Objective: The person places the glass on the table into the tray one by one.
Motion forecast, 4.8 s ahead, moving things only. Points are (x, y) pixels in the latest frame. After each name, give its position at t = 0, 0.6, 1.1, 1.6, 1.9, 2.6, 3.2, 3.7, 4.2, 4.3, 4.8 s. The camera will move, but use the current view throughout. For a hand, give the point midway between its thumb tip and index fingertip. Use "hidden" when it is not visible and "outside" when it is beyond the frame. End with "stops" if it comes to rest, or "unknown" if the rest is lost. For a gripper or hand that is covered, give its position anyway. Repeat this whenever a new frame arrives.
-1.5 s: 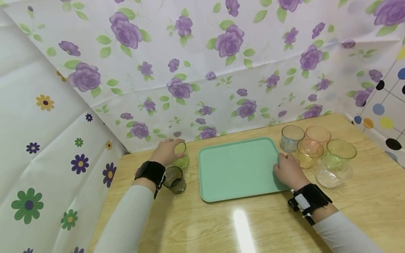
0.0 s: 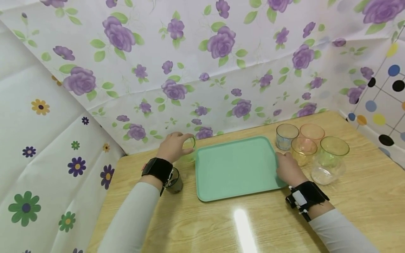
green glass: (187, 150) (199, 147) (204, 150) stops
left hand: (192, 142) (202, 141) (209, 143) (210, 143) (209, 142) (209, 142) (202, 141) (186, 146) (172, 151) (169, 152) (162, 158)

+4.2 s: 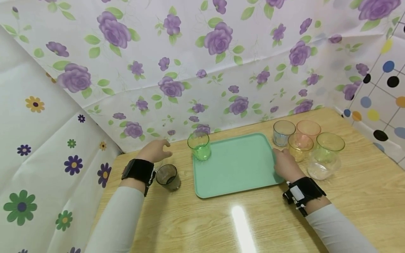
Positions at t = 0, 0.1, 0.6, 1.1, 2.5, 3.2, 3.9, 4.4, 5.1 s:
clear glass: (153, 165) (153, 165) (153, 165) (154, 164) (155, 150) (169, 148) (188, 160) (201, 167) (203, 167)
left hand: (170, 149) (167, 150) (160, 156) (159, 157) (159, 142) (172, 140) (192, 153) (203, 160) (207, 160)

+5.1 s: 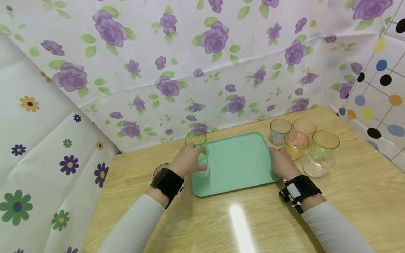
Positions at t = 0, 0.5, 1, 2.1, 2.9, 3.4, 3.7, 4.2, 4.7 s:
left hand: (204, 158) (204, 156) (204, 155) (202, 155) (176, 160) (170, 164) (171, 165) stops

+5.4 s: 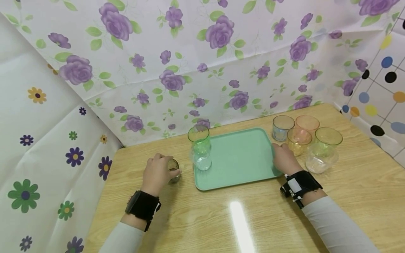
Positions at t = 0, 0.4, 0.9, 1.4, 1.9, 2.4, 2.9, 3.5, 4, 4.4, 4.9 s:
dark smoky grey glass: (172, 171) (173, 171) (183, 172) (196, 173) (204, 176) stops
left hand: (176, 164) (176, 164) (186, 166) (197, 170) (206, 169) (208, 170) (208, 168) (208, 167) (208, 168) (208, 166) (200, 157)

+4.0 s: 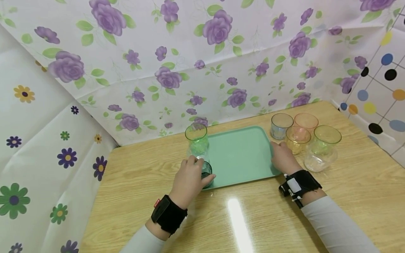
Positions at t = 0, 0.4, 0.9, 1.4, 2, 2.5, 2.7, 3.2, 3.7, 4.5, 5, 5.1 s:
left hand: (206, 168) (206, 167) (198, 156) (174, 150) (191, 159) stops
right hand: (269, 149) (269, 148) (269, 149) (269, 148) (270, 148) (268, 149) (267, 150) (257, 138) (267, 118) (270, 121) stops

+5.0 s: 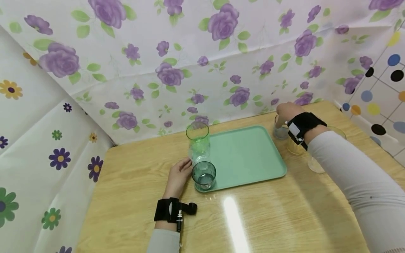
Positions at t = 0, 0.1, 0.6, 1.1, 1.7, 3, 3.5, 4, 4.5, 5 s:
pale blue glass: (281, 127) (281, 127) (280, 127) (279, 126) (265, 122) (225, 131) (220, 134) stops
right hand: (274, 122) (274, 121) (272, 121) (269, 121) (254, 117) (215, 126) (211, 129) stops

